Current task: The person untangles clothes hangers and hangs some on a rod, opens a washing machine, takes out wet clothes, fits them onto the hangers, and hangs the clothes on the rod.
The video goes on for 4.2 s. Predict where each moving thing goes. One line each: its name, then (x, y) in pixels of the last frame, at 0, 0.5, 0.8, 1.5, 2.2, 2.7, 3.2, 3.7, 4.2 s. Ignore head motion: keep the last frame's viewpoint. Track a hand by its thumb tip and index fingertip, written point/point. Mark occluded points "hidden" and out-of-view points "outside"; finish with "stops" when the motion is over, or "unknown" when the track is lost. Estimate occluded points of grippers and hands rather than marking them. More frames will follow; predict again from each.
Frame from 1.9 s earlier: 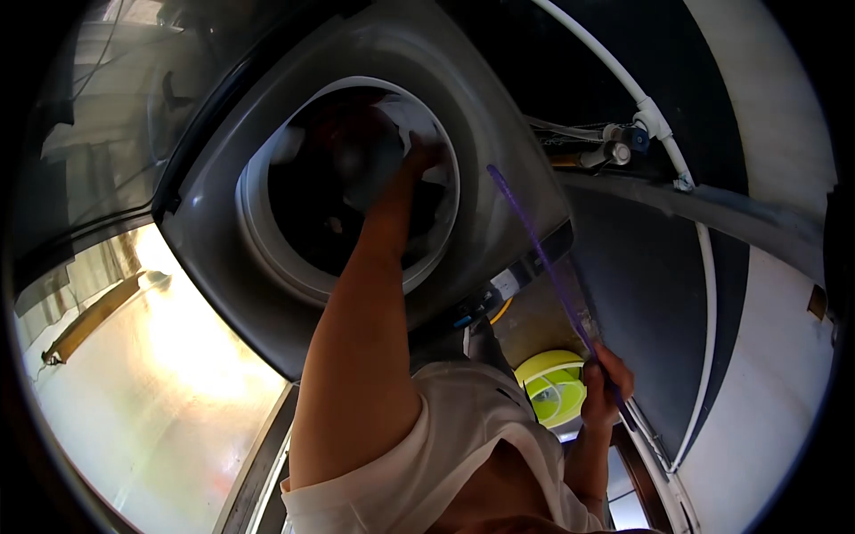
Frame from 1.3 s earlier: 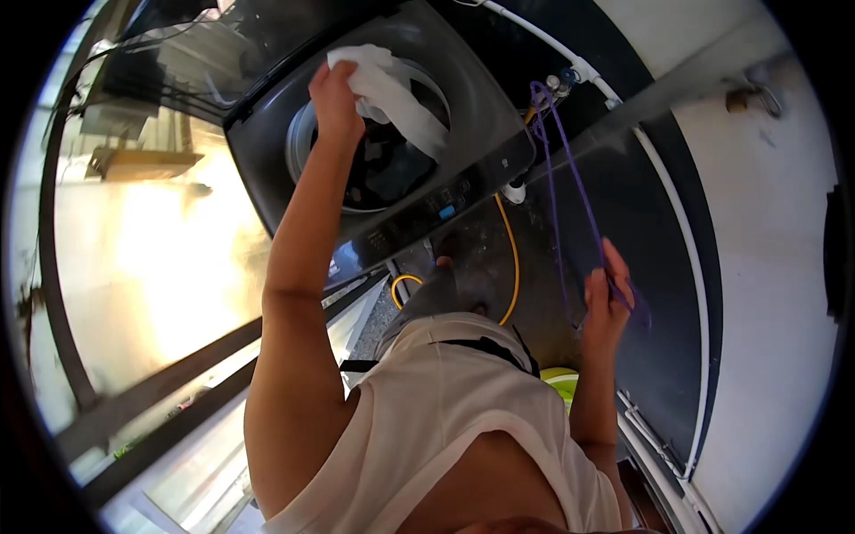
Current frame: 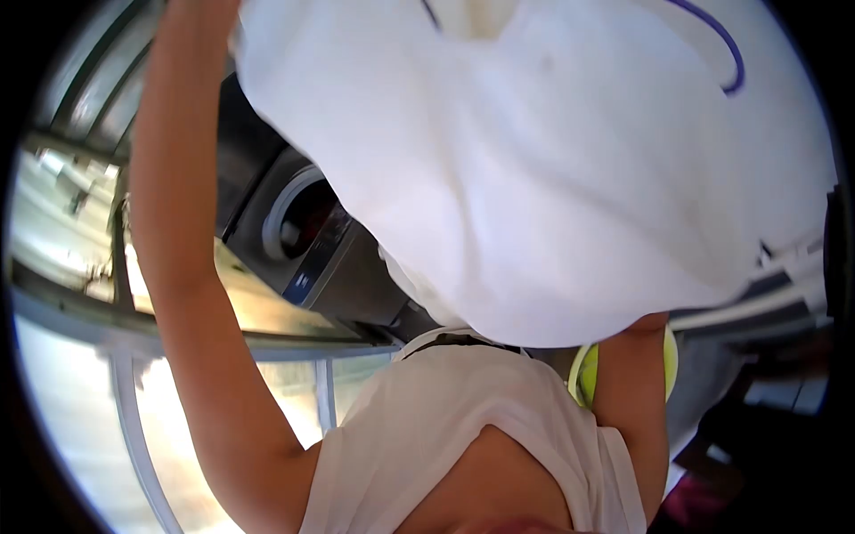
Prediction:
purple clothes hanger: (708, 24) (695, 215) (613, 365) (705, 475) (667, 452) (702, 428) (721, 403) hidden hidden
white trousers: (501, 174) (588, 267) (571, 331) (561, 369) (597, 347) (631, 381) (614, 408) (642, 440) (692, 452)
left hand: outside (499, 228)/(494, 224) (595, 405)/(604, 345) (681, 432)/(687, 396) (754, 268)/(740, 251) (689, 366)/(678, 319) (671, 494)/(693, 432) (668, 484)/(672, 443) unknown
right hand: (519, 92)/(506, 67) (644, 258)/(638, 247) (629, 286)/(644, 259) (718, 515)/(748, 479) outside/(641, 513) (680, 509)/(683, 488) (670, 488)/(675, 472) unknown

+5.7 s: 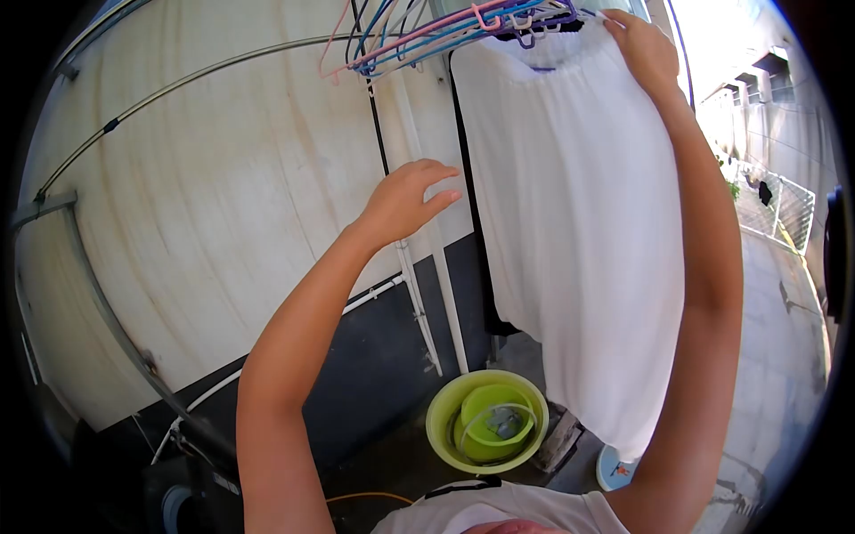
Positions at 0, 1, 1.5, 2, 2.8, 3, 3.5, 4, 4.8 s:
purple clothes hanger: (541, 40) (498, 32) (498, 32) hidden hidden hidden hidden hidden hidden
white trousers: (581, 227) (530, 206) stops
pink clothes hanger: (414, 33) (440, 22) (435, 19) (386, 80) (256, 405) (275, 451) (252, 444) (225, 444) (224, 453)
pale pink garment: hidden hidden hidden hidden hidden hidden hidden (191, 500) (228, 518)
left hand: (455, 195)/(454, 177) (345, 17)/outside outside (275, 22)/(268, 26) (242, 404)/(244, 399) (260, 444)/(261, 439) (201, 478)/(202, 477) (179, 527)/(181, 532) (227, 514)/(221, 520)
right hand: (607, 21)/(608, 16) (604, 12)/outside (622, 21)/outside (512, 109)/(498, 89) (295, 387)/(286, 376) (288, 435)/(276, 425) (248, 437)/(246, 436) (221, 438)/(224, 440) (204, 447)/(210, 450)

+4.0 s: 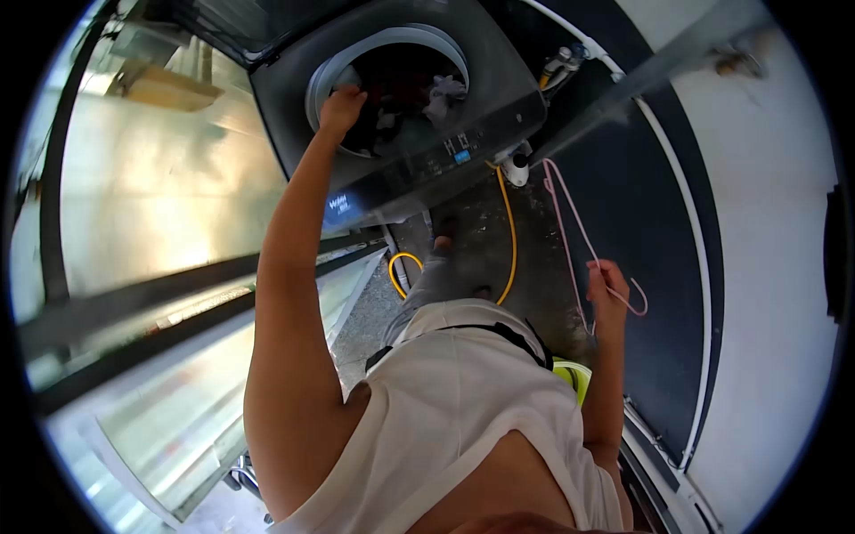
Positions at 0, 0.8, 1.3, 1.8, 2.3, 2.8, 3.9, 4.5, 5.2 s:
pink clothes hanger: (584, 254) (567, 202) (564, 201) (562, 201) (571, 186) (652, 248) outside outside outside
dark navy trousers: hidden hidden hidden (415, 170) (393, 75) outside (619, 517) outside outside
left hand: (362, 93)/(357, 91) (455, 109)/(440, 92) (410, 84)/(400, 78) (432, 156)/(431, 156) (389, 25)/(387, 29) unknown
right hand: (595, 270)/(591, 268) (573, 187)/(569, 194) (566, 191)/(562, 197) (561, 192)/(555, 197) (579, 197)/(572, 196) (637, 269)/(645, 261) outside outside outside

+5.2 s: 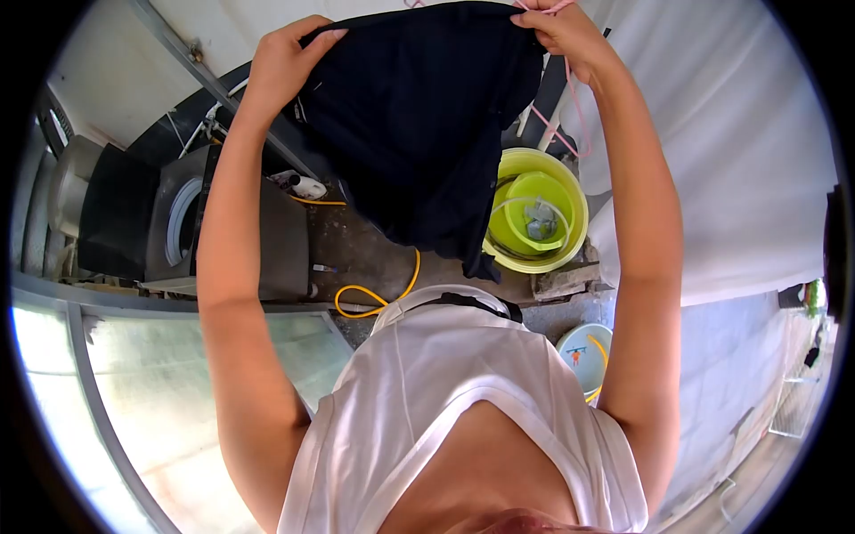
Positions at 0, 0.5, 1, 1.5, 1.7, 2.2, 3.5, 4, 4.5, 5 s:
pink clothes hanger: (561, 73) (504, 95) (460, 112) (495, 48) (483, 79) (515, 82) (506, 14) (515, 10) (527, 4) (509, 9)
dark navy trousers: (421, 127) (388, 141) (418, 115) (415, 77) (432, 100) (457, 90) (509, 41) (522, 52) (524, 37) (506, 36)
left hand: (339, 33)/(335, 29) (382, 33)/(379, 51) (431, 53)/(436, 12) (349, 46)/(351, 45) (366, 15)/(369, 9) outside outside outside outside outside
right hand: (514, 12)/(524, 19) (524, 112)/(511, 118) (460, 89)/(448, 99) outside (515, 17)/(516, 7) (543, 28)/(543, 19) outside outside outside outside

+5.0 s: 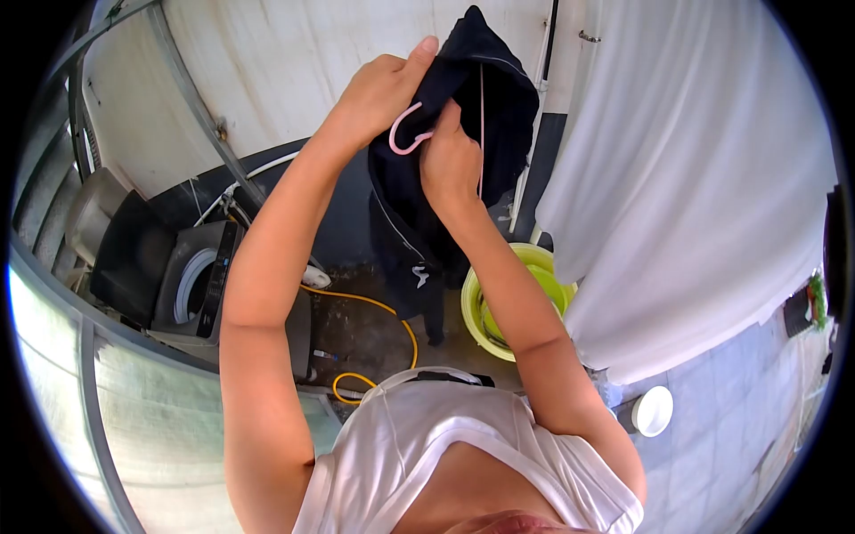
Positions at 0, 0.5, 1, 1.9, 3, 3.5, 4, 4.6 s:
pink clothes hanger: (461, 133) (457, 139) (477, 100) (429, 136) (451, 116) (503, 38) (767, 45) hidden
dark navy trousers: (454, 160) (451, 166) (449, 190) (422, 223) (447, 234) (482, 195) (643, 202) (769, 156)
left hand: (430, 44)/(401, 101) (441, 48)/(390, 101) (456, 98)/(441, 118) (385, 108)/(374, 62) (411, 103)/(415, 61) (432, 26)/(401, 39) outside/(668, 2) unknown
right hand: (438, 128)/(451, 101) (432, 129)/(444, 103) (447, 110)/(453, 104) (414, 135)/(403, 120) (444, 119)/(432, 123) (597, 90)/(559, 61) (812, 280)/(819, 255) unknown

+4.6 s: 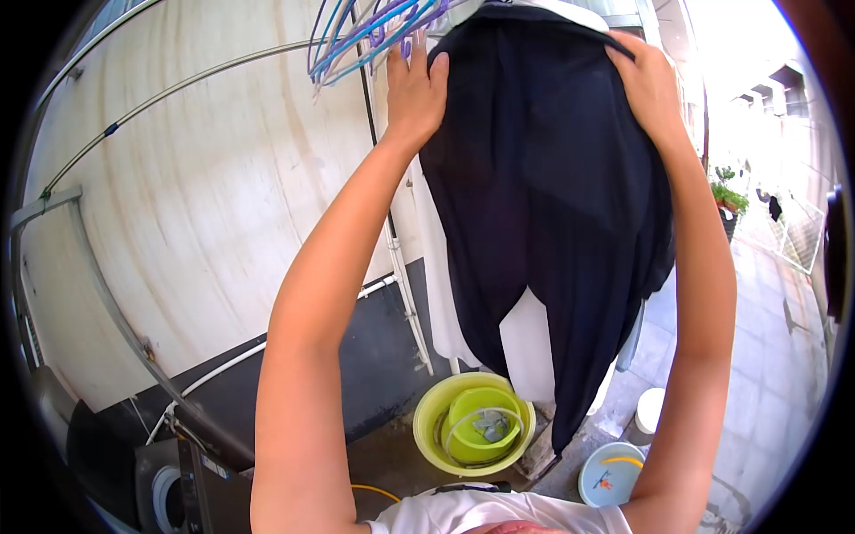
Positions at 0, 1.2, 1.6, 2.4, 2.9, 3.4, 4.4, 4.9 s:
dark navy trousers: (548, 194) (507, 212) (507, 212) (507, 212) (507, 212) (507, 212) (507, 212) hidden
white clothes hanger: (387, 40) (435, 35) (438, 50) (425, 70) (452, 149) (408, 354) (282, 446) (220, 447)
left hand: (445, 58)/(415, 32) (439, 140)/(437, 123) (424, 187)/(424, 173) (370, 86)/(325, 50) (403, 103)/(358, 74) (368, 302)/(379, 302) (209, 496)/(198, 492) (163, 499)/(162, 503)
right hand: (611, 44)/(609, 31) outside (473, 9)/(486, 20) (451, 56)/(450, 57) (478, 248)/(469, 228) (459, 417)/(451, 405) (259, 438)/(260, 439) (197, 436)/(199, 438)

